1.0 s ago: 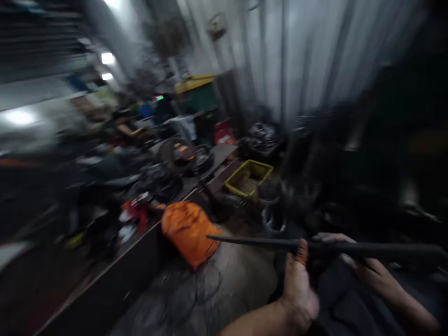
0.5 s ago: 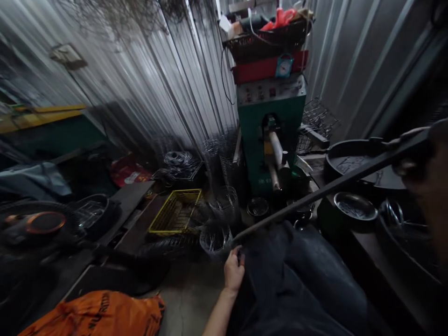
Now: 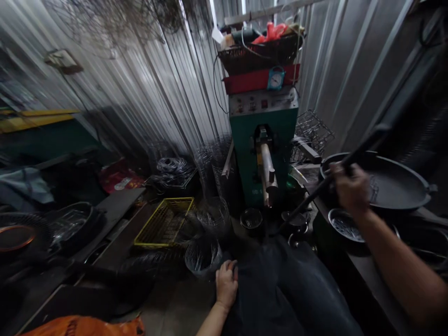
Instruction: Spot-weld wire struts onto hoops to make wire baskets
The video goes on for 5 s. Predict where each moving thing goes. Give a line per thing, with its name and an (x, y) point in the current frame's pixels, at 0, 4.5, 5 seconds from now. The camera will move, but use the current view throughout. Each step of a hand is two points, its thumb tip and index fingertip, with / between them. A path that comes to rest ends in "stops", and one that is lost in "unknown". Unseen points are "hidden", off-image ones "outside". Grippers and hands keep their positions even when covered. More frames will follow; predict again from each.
left hand: (235, 268)/(237, 261) (159, 265)/(137, 264) (177, 264)/(165, 259)

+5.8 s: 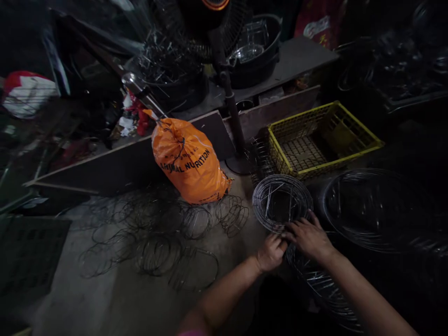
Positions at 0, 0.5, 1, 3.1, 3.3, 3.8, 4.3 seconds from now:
small wire basket frame: (233, 215) (219, 227) (223, 223) hidden hidden hidden hidden
left hand: (284, 255)/(292, 249) (217, 223)/(217, 211) (202, 213)/(202, 209) (264, 178)/(255, 168) (264, 183)/(261, 161) (264, 181)/(264, 176) (249, 194)/(250, 190)
right hand: (288, 231)/(286, 227) (290, 229)/(290, 224) (289, 237)/(290, 222) (318, 220)/(327, 208) (317, 221)/(325, 209) stops

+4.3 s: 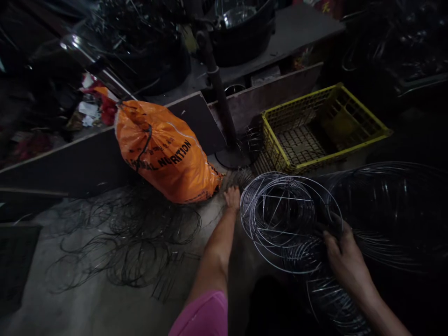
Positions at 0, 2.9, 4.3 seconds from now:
stack of large wire baskets: (329, 289) outside (362, 312)
left hand: (242, 192)/(243, 188) outside/(291, 330) (236, 197)/(223, 189)
right hand: (325, 229)/(330, 212) (331, 233)/(322, 216) outside/(401, 278)

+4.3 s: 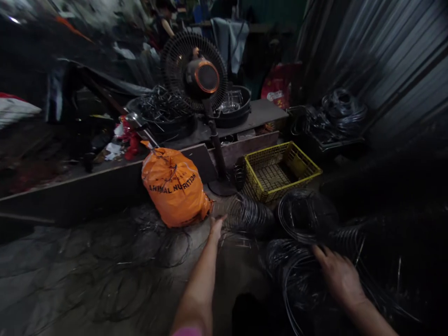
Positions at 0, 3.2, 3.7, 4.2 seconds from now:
small wire basket frame: (237, 252) (215, 267) (225, 308) outside
left hand: (227, 210)/(217, 205) (234, 264)/(230, 261) (224, 288)/(225, 294) outside

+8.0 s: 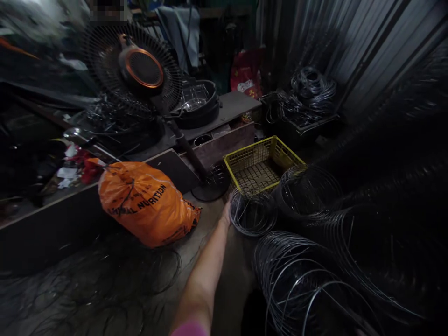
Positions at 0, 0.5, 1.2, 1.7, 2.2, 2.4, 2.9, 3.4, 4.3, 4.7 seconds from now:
stack of small wire baskets: hidden (254, 210) (246, 218) stops

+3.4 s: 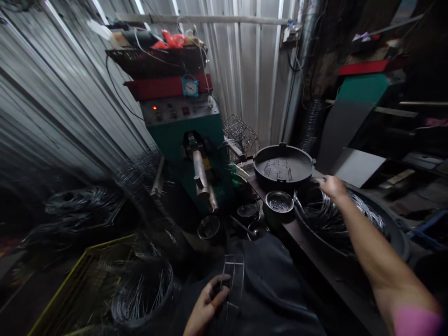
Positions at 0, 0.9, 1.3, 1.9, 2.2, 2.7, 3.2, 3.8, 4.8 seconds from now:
large wire basket frame: (232, 283) (204, 272) (187, 272) (176, 279) (182, 285) (194, 247) (202, 226) stops
single wire hoop: hidden (231, 269) (227, 232) (234, 264) (226, 250) (227, 231) (225, 220) (225, 217) (225, 211)
left hand: (228, 289)/(230, 279) (174, 264)/(197, 254) (167, 259)/(183, 252) (166, 288)/(175, 271) (180, 283)/(180, 266) (199, 257)/(191, 236) (206, 236)/(199, 220) (207, 233)/(200, 220) (207, 226)/(201, 214)

